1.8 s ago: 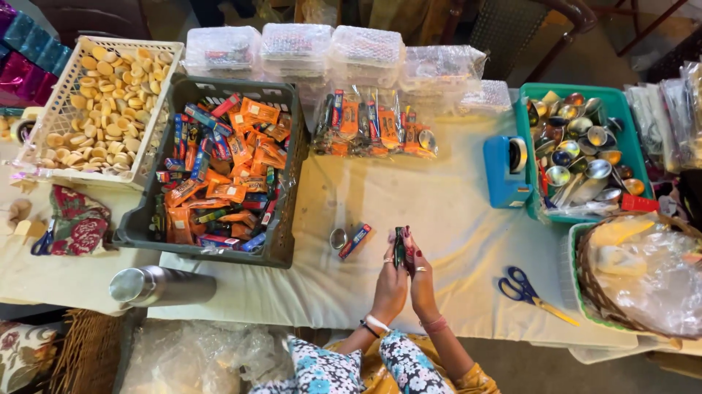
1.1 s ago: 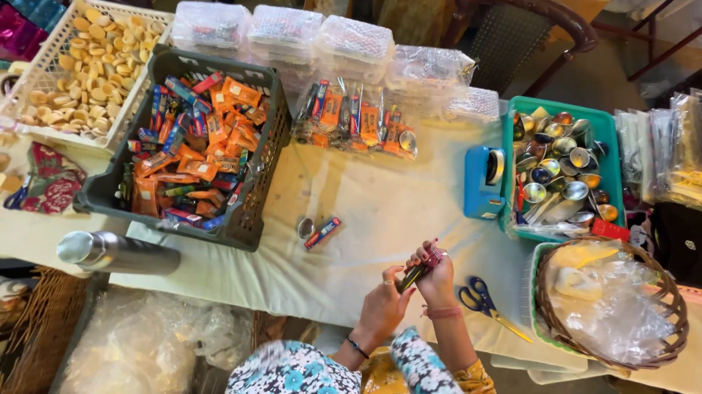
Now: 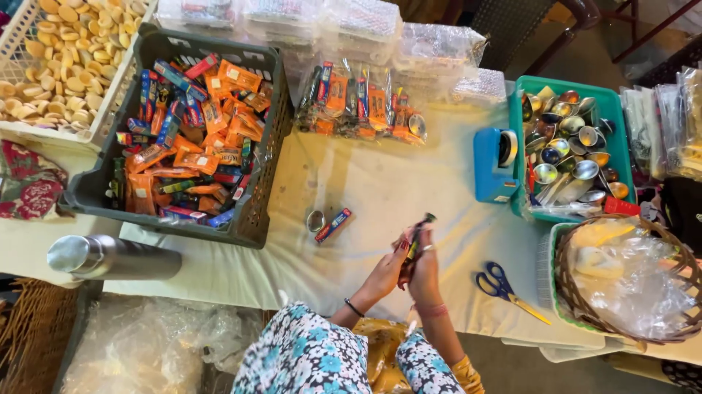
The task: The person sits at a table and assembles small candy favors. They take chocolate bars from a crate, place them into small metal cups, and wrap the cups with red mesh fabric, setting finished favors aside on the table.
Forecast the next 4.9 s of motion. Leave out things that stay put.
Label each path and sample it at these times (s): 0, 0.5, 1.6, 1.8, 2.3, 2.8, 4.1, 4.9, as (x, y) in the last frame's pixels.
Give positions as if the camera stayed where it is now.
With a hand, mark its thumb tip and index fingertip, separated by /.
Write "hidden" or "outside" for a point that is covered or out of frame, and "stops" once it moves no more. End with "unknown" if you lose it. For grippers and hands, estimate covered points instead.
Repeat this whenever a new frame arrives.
small dark green bottle: (415, 243) (423, 239) (416, 227) (427, 249) (416, 226) (395, 218) (391, 229) (399, 247)
red patterned sachets: (408, 245) (420, 231) (405, 231) (436, 229) (402, 230) (404, 236) hidden (404, 229)
left hand: (402, 244)/(406, 272) (411, 250)/(411, 267) (402, 241)/(401, 260) (413, 249)/(409, 273) (401, 240)/(400, 235) (388, 235)/(390, 220) (406, 240)/(406, 228) (392, 244)/(399, 260)
right hand: (429, 229)/(408, 235) (445, 217)/(428, 219) (423, 224)/(408, 223) (466, 214)/(447, 218) (434, 218)/(410, 220) (417, 226)/(399, 224) (415, 232)/(406, 231) (416, 213)/(405, 221)

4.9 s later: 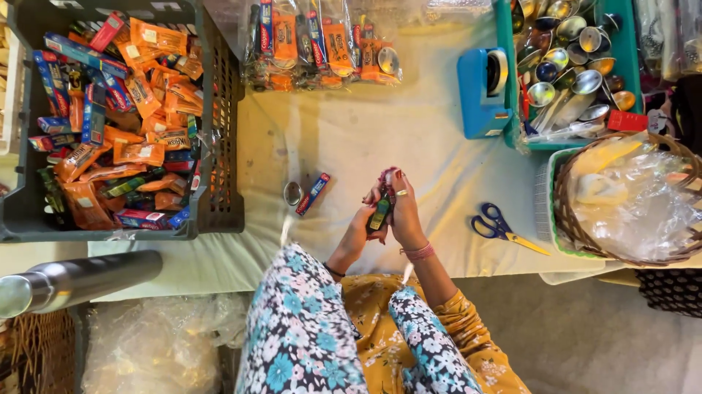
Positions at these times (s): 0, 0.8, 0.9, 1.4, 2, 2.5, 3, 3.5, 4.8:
small dark green bottle: (381, 211) (364, 190) (362, 188) (352, 179) (363, 181) (360, 182) (359, 182) (358, 182) (347, 180)
red patterned sachets: (384, 192) hidden hidden hidden (437, 204) stops
small clear plastic bag: hidden hidden hidden hidden hidden hidden (662, 208) (679, 211) (388, 219)
left hand: (374, 208)/(383, 223) (349, 199)/(361, 187) (357, 201)/(370, 194) (356, 188)/(354, 181) (363, 197)/(370, 176) (363, 195)/(364, 173) (363, 194)/(364, 173) (362, 195)/(363, 173) (360, 210)/(380, 216)
right hand: (395, 173)/(384, 183) (361, 227)/(353, 203) (363, 207)/(362, 172) (383, 223)/(376, 199) (448, 225)/(457, 208) (670, 219)/(692, 219) (668, 219)/(670, 216) (670, 213)/outside (394, 217)/(396, 204)

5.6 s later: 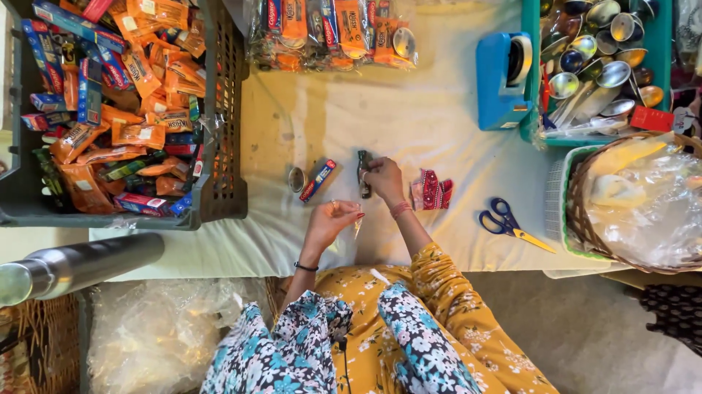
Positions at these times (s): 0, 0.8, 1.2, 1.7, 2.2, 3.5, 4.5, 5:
small dark green bottle: (364, 174) (418, 183) (425, 173) (415, 185) (380, 197) (338, 214) (339, 205) (349, 187)
small Colgate toothpaste box: (318, 181) (318, 181) (318, 181) (318, 181) (318, 181) (318, 181) (414, 159) (432, 161)
small clear plastic bag: (353, 219) (348, 182) (360, 196) (361, 200) (366, 212) (352, 215) (360, 199) (359, 195)
left hand: (357, 214)/(356, 211) (348, 187)/(350, 182) (367, 204)/(362, 199) (377, 212)/(374, 206) (377, 217)/(376, 207) (351, 211)/(358, 204) (344, 193)/(336, 164) (365, 192)/(364, 181)
right hand: (362, 172)/(373, 166) (422, 174)/(414, 171) (420, 180)/(450, 154) (402, 195)/(431, 170) (386, 196)/(404, 170) (354, 192)/(355, 190) (430, 168)/(440, 153) (450, 173)/(467, 154)

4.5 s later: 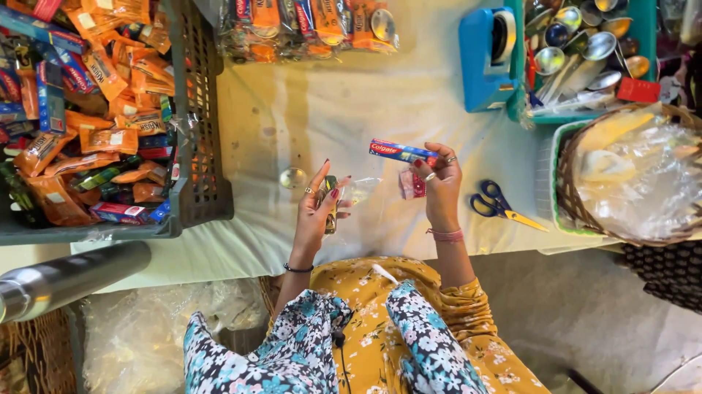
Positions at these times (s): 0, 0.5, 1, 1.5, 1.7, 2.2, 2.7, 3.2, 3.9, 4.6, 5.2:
small dark green bottle: (329, 205) (338, 185) (334, 185) (336, 186) (338, 185) (344, 199) (350, 205) (338, 200) (341, 199) (339, 201) (353, 214)
small Colgate toothpaste box: (404, 153) (423, 158) (412, 176) (417, 176) (415, 180) (391, 188) (392, 185) (400, 180) (407, 188) (399, 192) (399, 184)
small clear plastic bag: (351, 197) (349, 193) (345, 187) (346, 185) (349, 186) (353, 202) (361, 205) (353, 207) (357, 206) (355, 206) (366, 213)
left hand: (334, 191)/(324, 162) (356, 189)/(354, 179) (354, 190)/(346, 178) (355, 191)/(348, 174) (354, 190)/(349, 171) (355, 193)/(362, 175) (369, 209)/(368, 199) (355, 199)/(354, 190) (362, 200)/(363, 179) (359, 201)/(354, 194) (370, 214)/(376, 191)
right hand: (419, 162)/(429, 146) (439, 167)/(456, 147) (426, 189)/(441, 170) (425, 187)/(435, 169) (421, 191)/(430, 172) (401, 188)/(406, 154) (404, 180)/(405, 147) (413, 178)/(418, 153) (416, 186)/(414, 159) (407, 192)/(405, 169) (404, 175)/(410, 146)

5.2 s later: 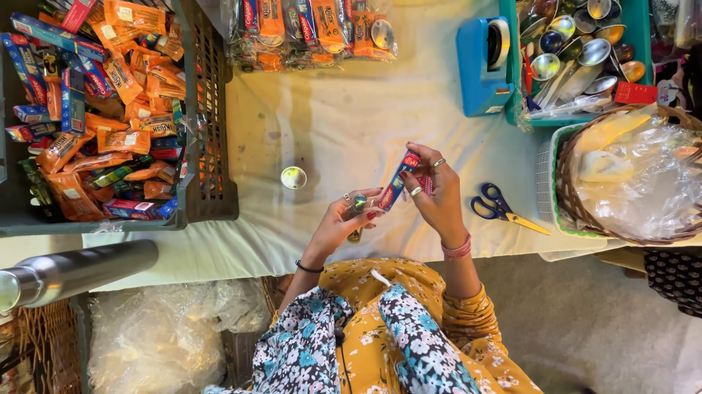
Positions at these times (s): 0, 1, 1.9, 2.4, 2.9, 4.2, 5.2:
small dark green bottle: (355, 214) (337, 213) (317, 196) (307, 194) (329, 211) (345, 217) (344, 217)
small Colgate toothpaste box: (398, 182) (354, 211) (337, 196) (326, 197) (344, 212) (358, 223) (358, 220)
small round mirror: (293, 177) (293, 177) (293, 177) (293, 177) hidden (386, 203) (383, 206)
small clear plastic bag: (367, 213) (355, 201) (338, 199) (324, 181) (341, 207) (371, 223) (370, 221)
left hand: (372, 214)/(378, 192) (338, 186)/(341, 171) (332, 195)/(330, 171) (329, 194)/(326, 180) (355, 216)/(355, 202) (367, 227)/(367, 211) (363, 210)/(366, 207)
right hand: (404, 175)/(409, 147) (366, 201)/(375, 167) (369, 211)/(365, 205) (391, 175)/(380, 179) (330, 201)/(321, 181) (390, 202)/(386, 186) (381, 201)/(382, 188)

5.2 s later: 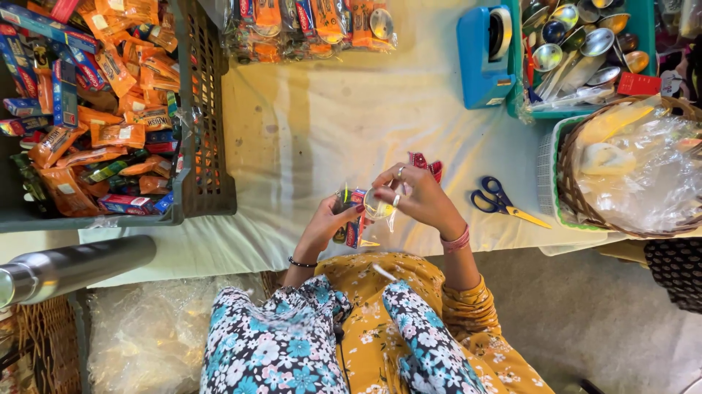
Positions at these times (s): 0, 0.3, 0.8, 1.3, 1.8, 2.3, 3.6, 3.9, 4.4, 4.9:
small dark green bottle: (341, 214) (340, 201) (346, 177) (348, 185) (349, 185) (348, 190) (345, 179) (342, 177) (341, 188) (332, 185)
small Colgate toothpaste box: (355, 217) (354, 203) (362, 177) (364, 184) (364, 183) (363, 188) (357, 178) (354, 176) (353, 184) (344, 182)
small round mirror: (380, 202) (379, 185) (389, 158) (386, 186) (383, 194) (380, 203) (375, 189) (372, 184) (372, 194) (363, 185)
small clear plastic bag: (367, 218) (365, 203) (373, 180) (375, 185) (371, 181) (369, 187) (364, 177) (360, 174) (360, 181) (348, 177)
left hand: (360, 207)/(363, 203) (357, 191)/(361, 186) (362, 164)/(366, 158) (359, 163)/(375, 157) (360, 167)/(373, 157) (359, 172)/(371, 162) (343, 163)/(340, 157) (334, 163)/(336, 162) (330, 162)/(334, 167) (317, 162)/(318, 166)
right hand: (378, 197)/(378, 184) (377, 198)/(378, 179) (396, 170)/(397, 158) (392, 180)/(393, 162) (391, 196)/(393, 184) (390, 195)/(392, 186) (380, 172)/(382, 169) (382, 175)/(382, 168) (386, 171)/(387, 167) (379, 180)/(380, 169)

